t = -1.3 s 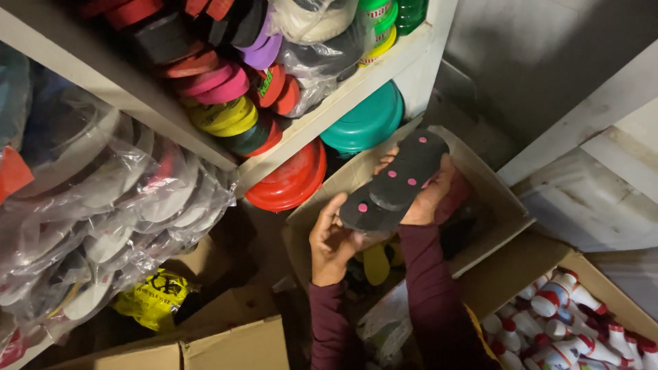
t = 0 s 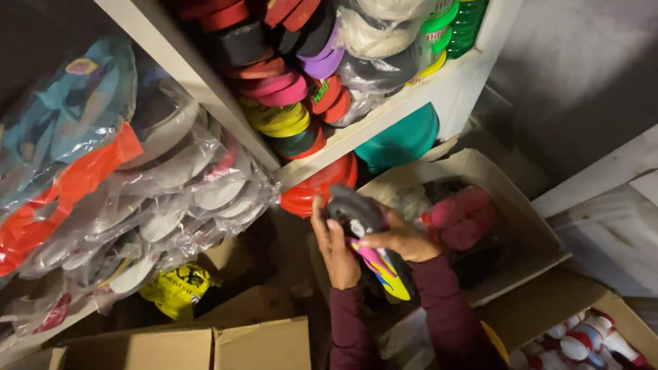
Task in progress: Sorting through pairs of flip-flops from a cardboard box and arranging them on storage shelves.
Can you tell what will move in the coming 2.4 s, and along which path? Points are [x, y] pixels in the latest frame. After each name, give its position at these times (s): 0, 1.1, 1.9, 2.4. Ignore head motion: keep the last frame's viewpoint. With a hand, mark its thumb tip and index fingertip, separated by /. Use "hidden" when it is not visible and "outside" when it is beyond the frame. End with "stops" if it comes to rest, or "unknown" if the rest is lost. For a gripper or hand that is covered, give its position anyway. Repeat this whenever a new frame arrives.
pair of black flip-flops with pink straps: [370, 243] [386, 194] [393, 188] [385, 191]
left hand: [332, 221]/[322, 200] [413, 240]/[367, 191] [415, 231]/[367, 193] [414, 232]/[370, 196]
right hand: [361, 245]/[345, 205] [417, 196]/[399, 170] [403, 193]/[413, 162] [430, 179]/[392, 171]

